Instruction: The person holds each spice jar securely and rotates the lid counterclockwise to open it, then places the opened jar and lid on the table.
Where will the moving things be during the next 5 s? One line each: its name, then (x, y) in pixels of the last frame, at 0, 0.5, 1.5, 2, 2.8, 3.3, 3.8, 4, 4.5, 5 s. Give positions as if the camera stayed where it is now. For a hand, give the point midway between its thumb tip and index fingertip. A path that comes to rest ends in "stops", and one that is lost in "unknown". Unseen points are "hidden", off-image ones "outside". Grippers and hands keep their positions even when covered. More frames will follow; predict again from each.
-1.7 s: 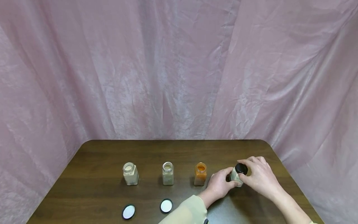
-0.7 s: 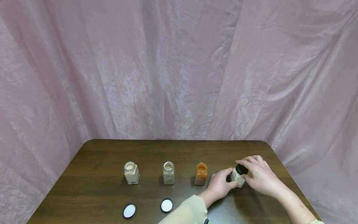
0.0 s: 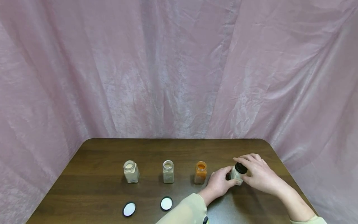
black spice jar lid: (241, 168) (241, 167) (241, 167) (241, 167) (242, 165) (249, 161) (258, 169) (257, 175) (248, 193) (238, 203)
right hand: (235, 167) (235, 164) (236, 167) (236, 166) (237, 165) (244, 159) (254, 168) (252, 173) (243, 191) (235, 202)

